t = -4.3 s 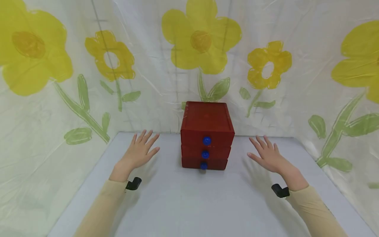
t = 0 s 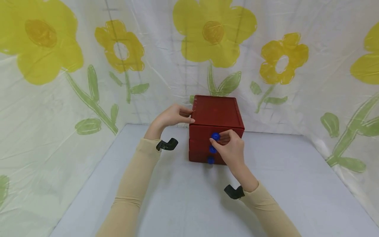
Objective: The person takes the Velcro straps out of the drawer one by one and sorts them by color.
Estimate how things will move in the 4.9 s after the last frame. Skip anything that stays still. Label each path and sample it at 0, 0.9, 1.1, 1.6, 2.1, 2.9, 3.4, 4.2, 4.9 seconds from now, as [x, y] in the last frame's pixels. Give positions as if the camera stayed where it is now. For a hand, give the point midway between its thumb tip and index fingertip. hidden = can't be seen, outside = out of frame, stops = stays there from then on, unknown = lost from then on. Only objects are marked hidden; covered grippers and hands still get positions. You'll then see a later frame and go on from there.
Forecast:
red drawer with blue knob: [216, 134] [217, 142] [217, 143] [218, 148] [218, 151] [217, 154] stops
right hand: [212, 138] [213, 147] [213, 149] [214, 154] [215, 157] [214, 161] [213, 164] [214, 165] [226, 156]

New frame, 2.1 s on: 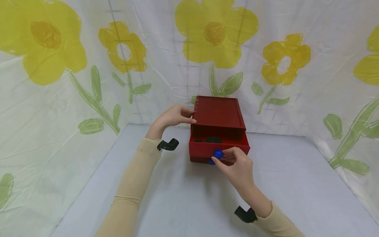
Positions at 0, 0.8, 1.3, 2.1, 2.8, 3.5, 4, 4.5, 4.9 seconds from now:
right hand: [216, 158] [215, 161] [214, 165] [215, 166] [227, 157] [234, 139] [223, 135] [214, 139] [211, 143]

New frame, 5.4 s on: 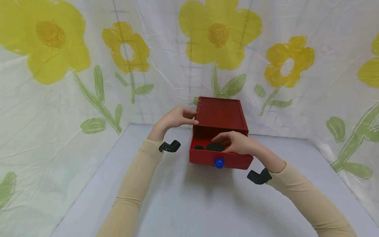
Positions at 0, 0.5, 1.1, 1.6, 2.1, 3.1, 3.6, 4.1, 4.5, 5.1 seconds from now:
large black Velcro strap roll: [215, 147] [216, 148] [217, 147] [221, 143] [231, 140] [260, 136] [266, 138] [264, 140] [263, 144] [262, 146]
right hand: [213, 147] [213, 149] [213, 148] [219, 143] [229, 140] [258, 135] [264, 137] [262, 140] [261, 143] [260, 145]

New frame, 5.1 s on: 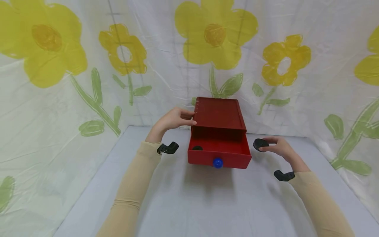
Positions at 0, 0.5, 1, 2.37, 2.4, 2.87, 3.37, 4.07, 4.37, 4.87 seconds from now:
right hand: [259, 144] [259, 147] [257, 149] [261, 150] [261, 150] [267, 147] [265, 144] [255, 135] [247, 133] [232, 130]

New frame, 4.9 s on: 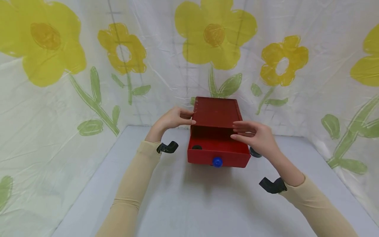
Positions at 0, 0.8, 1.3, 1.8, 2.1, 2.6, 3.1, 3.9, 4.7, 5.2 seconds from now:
small black Velcro strap roll: [197, 147] [197, 147] [197, 147] [197, 147] [197, 147] [197, 147] [197, 148] [198, 142] [211, 139] [224, 138]
right hand: [231, 130] [208, 135] [200, 142] [198, 145] [197, 146] [196, 147] [196, 148] [196, 142] [209, 139] [223, 138]

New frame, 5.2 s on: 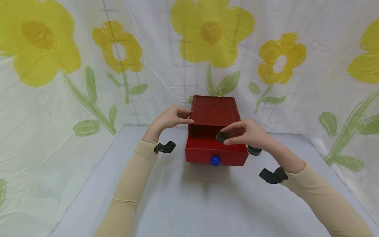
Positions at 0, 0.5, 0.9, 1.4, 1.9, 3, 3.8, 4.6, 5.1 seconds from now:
small black Velcro strap roll: [222, 137] [235, 136] [246, 133] [257, 133] [265, 138] [268, 145] [266, 147] [268, 150] [267, 151]
right hand: [221, 137] [235, 136] [245, 133] [257, 133] [264, 137] [267, 146] [266, 147] [267, 151] [267, 152]

